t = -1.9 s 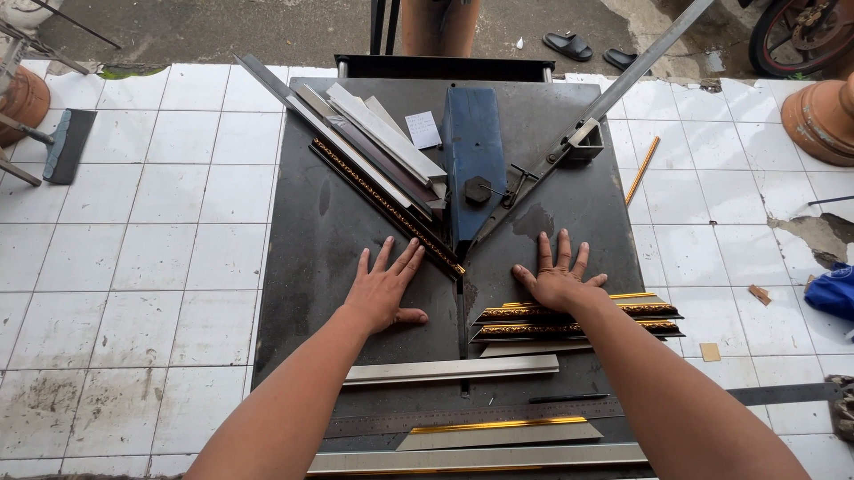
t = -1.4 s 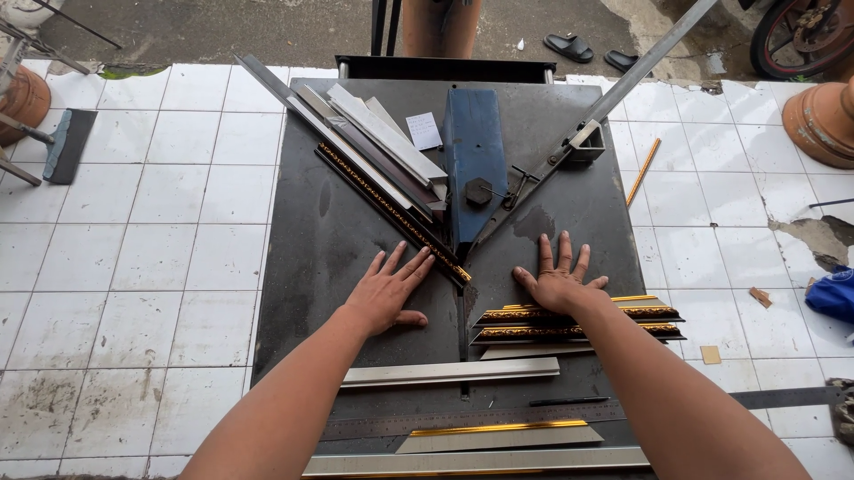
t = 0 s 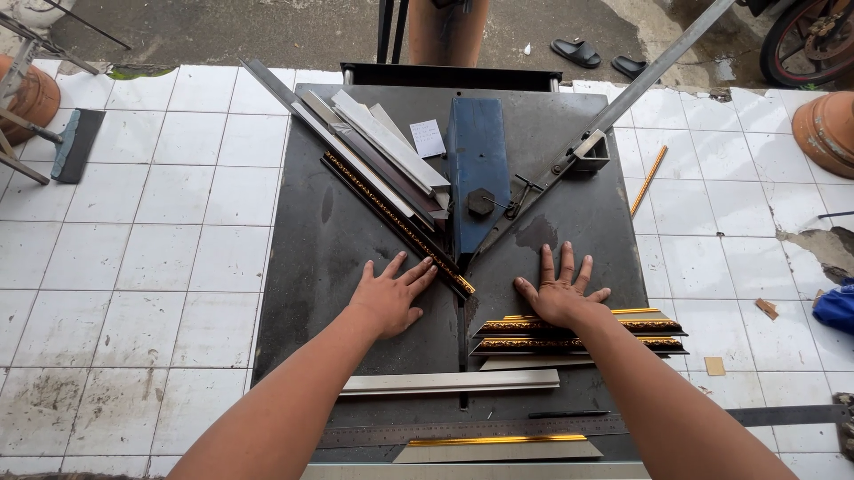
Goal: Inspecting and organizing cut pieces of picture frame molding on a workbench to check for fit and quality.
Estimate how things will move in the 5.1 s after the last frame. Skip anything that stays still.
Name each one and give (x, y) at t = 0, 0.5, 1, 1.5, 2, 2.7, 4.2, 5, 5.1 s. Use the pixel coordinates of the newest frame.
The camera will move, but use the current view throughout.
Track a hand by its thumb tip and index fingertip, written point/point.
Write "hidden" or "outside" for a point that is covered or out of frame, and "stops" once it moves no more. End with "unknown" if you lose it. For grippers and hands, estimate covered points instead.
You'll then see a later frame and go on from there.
black and gold frame molding: (398, 224) (396, 183) (396, 208) (393, 224) (393, 221) (399, 221) (399, 221) (362, 308) (391, 329)
small molding offcut: hidden (472, 281) (472, 281) (472, 281) (588, 306) (744, 339) hidden hidden hidden
left hand: (418, 312)/(434, 270) (421, 264)/(433, 228) (423, 298)/(433, 255) (424, 318)/(432, 271) (435, 330)/(434, 275) (528, 376)/(504, 407) (425, 293)/(429, 310) (412, 308)/(405, 301) (438, 319)/(430, 304)
right hand: (520, 277)/(546, 248) (517, 236)/(542, 210) (518, 260)/(544, 233) (484, 290)/(519, 266) (464, 318)/(462, 307) (724, 312)/(698, 320) (584, 280)/(557, 293) (475, 331)/(467, 345) (464, 339)/(462, 333)

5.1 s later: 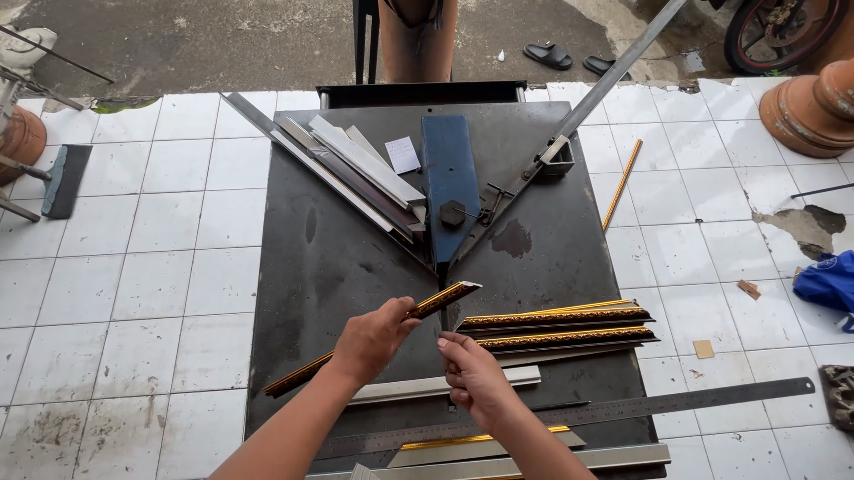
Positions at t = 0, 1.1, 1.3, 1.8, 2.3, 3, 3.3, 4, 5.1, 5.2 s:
black and gold frame molding: (374, 337) (466, 274) (465, 269) (484, 242) (487, 238) (487, 224) (488, 198) (494, 237) (538, 302) (542, 325)
small molding offcut: hidden hidden hidden hidden hidden hidden (434, 310) (434, 310) (398, 417) (407, 417)
left hand: (417, 324)/(409, 311) (375, 304)/(359, 278) (376, 303)/(356, 274) (376, 301)/(355, 273) (377, 302)/(357, 272) (375, 286)/(359, 262) (374, 261)/(357, 239) (375, 304)/(358, 279) (410, 425)/(397, 418) (421, 425)/(408, 418)
right hand: (441, 341)/(440, 336) (484, 275)/(495, 246) (471, 266)/(493, 235) (484, 239)/(512, 210) (478, 248)/(517, 205) (477, 234)/(514, 195) (472, 213)/(510, 173) (478, 252)/(517, 210) (557, 310)/(551, 300) (557, 330)/(550, 318)

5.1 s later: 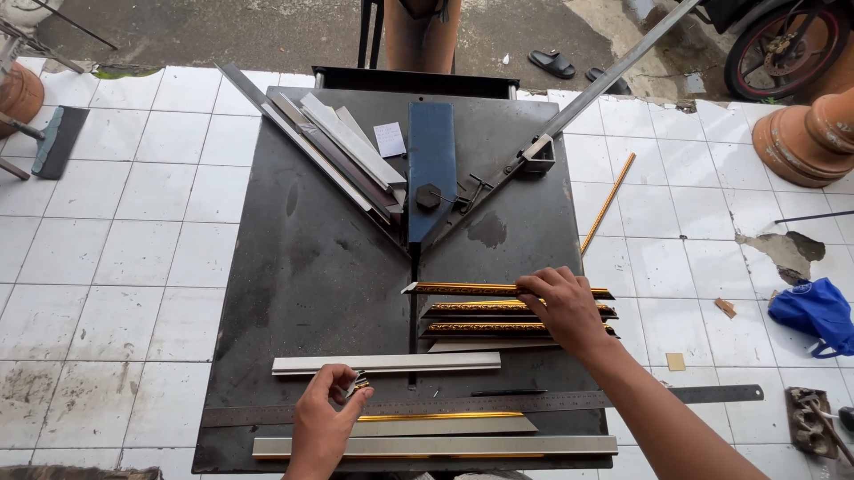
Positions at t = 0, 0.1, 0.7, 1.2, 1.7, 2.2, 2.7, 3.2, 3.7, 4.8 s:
black and gold frame molding: (507, 289) (509, 311) stops
black and gold frame molding with pale back: (386, 363) (386, 363) (386, 363) (386, 363) (386, 363) (384, 371) (323, 331) (341, 225) (340, 222) (353, 211)
left hand: (367, 391)/(355, 383) (378, 392)/(366, 384) (535, 359)/(539, 352) (547, 338)/(554, 378) (486, 362)/(487, 359) (379, 378)/(393, 359) (312, 332)/(344, 322) (341, 339)/(350, 305) (366, 299)/(363, 259) (372, 283)/(374, 240)
right hand: (522, 296)/(518, 286) (521, 316)/(515, 303) (532, 343)/(513, 352) (670, 261)/(654, 258) (632, 222)/(623, 224) (536, 321)/(528, 317) (436, 348)/(444, 371) (409, 286)/(423, 271) (472, 255)/(502, 229) (473, 256)/(505, 231)

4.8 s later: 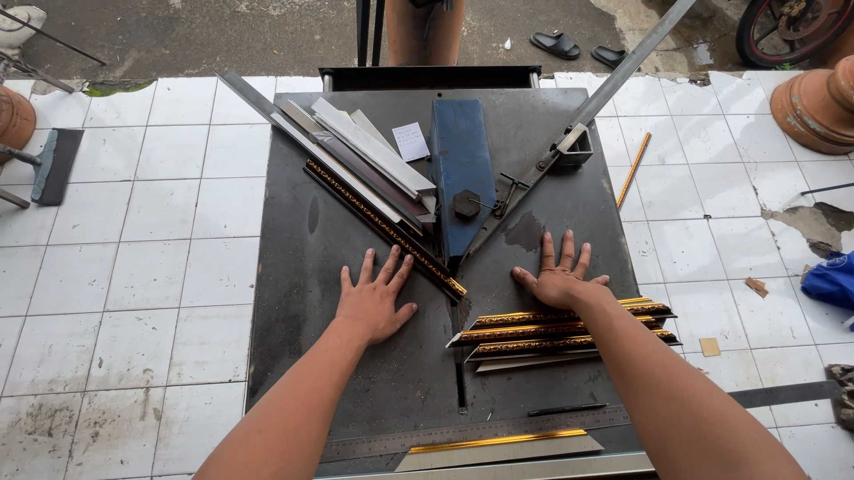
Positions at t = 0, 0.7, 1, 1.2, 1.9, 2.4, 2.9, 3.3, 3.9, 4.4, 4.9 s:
black and gold frame molding with pale back: (386, 229) (380, 196) (380, 206) (379, 217) (380, 227) (401, 221) (400, 221) (404, 220) (395, 243) (373, 271) (358, 348)
small molding offcut: hidden (462, 276) (462, 276) (462, 276) (483, 297) hidden hidden hidden hidden hidden hidden
left hand: (412, 306)/(410, 258) (404, 270)/(407, 229) (408, 286)/(408, 240) (407, 299)/(408, 251) (417, 302)/(407, 259) (397, 302)/(412, 261) (387, 294)/(408, 260) (400, 303)/(413, 255) (403, 323)/(405, 274) (406, 308)/(411, 271) (420, 324)/(417, 321)
right hand: (516, 267)/(547, 236) (512, 237)/(542, 208) (513, 247)/(544, 218) (514, 257)/(545, 228) (477, 299)/(489, 306) (710, 272)/(704, 274) (734, 194)/(712, 206) (712, 214)/(695, 224) (569, 292)/(562, 294) (483, 338)/(479, 333) (481, 290)/(472, 320)

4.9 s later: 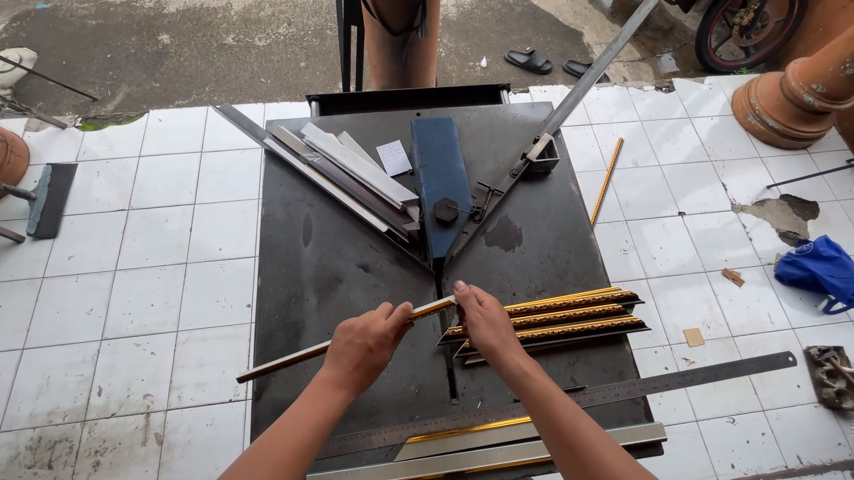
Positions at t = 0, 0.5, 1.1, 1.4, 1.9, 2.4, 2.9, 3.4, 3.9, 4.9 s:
black and gold frame molding with pale back: (350, 340) (417, 345) (489, 253) (476, 252) (471, 241) (475, 236) (478, 233) (472, 207) (479, 208) (501, 255)
small molding offcut: hidden hidden hidden hidden hidden hidden hidden hidden (414, 338) (415, 371)
left hand: (406, 320)/(403, 318) (411, 365)/(396, 376) (379, 313)/(348, 285) (396, 323)/(342, 282) (395, 322)/(341, 280) (395, 321)/(342, 280) (395, 319)/(342, 279) (389, 286)/(343, 249) (391, 299)/(345, 261) (420, 380)/(416, 369)
right hand: (458, 286)/(453, 314) (534, 280)/(528, 303) (501, 241)/(497, 251) (492, 242)/(509, 229) (472, 257)/(487, 226) (474, 237)/(500, 207) (463, 251)/(502, 204) (460, 221)/(496, 178) (460, 231)/(499, 186) (502, 262)/(494, 239)

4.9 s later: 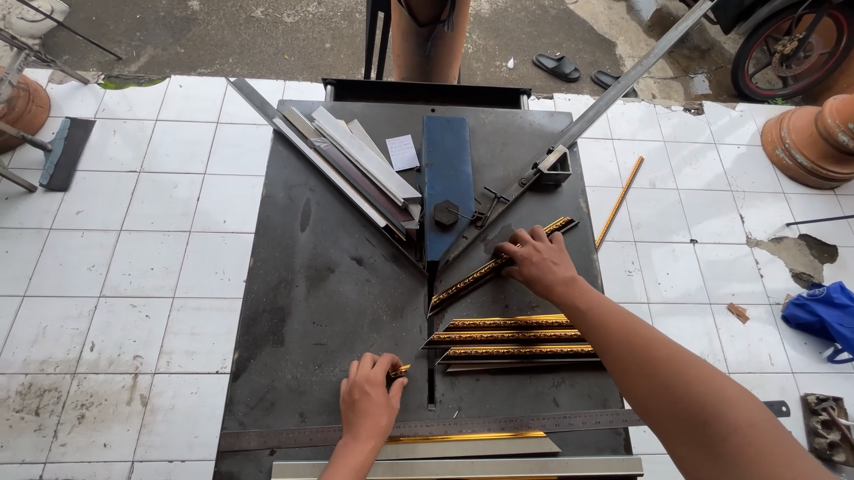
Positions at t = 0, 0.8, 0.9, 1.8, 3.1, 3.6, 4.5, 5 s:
black and gold frame molding with pale back: (502, 265) (540, 329) (553, 331) (568, 323) (467, 368) (432, 371) (453, 361) (475, 370)
gray liner strip with gold edge: hidden hidden hidden hidden hidden (531, 361) (525, 345) (495, 355)
small molding offcut: (399, 372) (474, 353) (509, 343) hidden hidden hidden hidden hidden
left hand: (403, 382)/(399, 370) (481, 355)/(479, 357) (517, 345)/(514, 346) (541, 334)/(569, 384) (473, 368)/(477, 370) (436, 376)/(433, 377) (459, 368)/(458, 362) (487, 380)/(492, 356)
right hand: (501, 273)/(496, 248) (546, 336)/(544, 321) (560, 328)/(551, 322) (706, 236)/(685, 239) (521, 365)/(517, 362) (524, 384)/(516, 367) (530, 347)/(535, 343) (496, 350)/(492, 343)

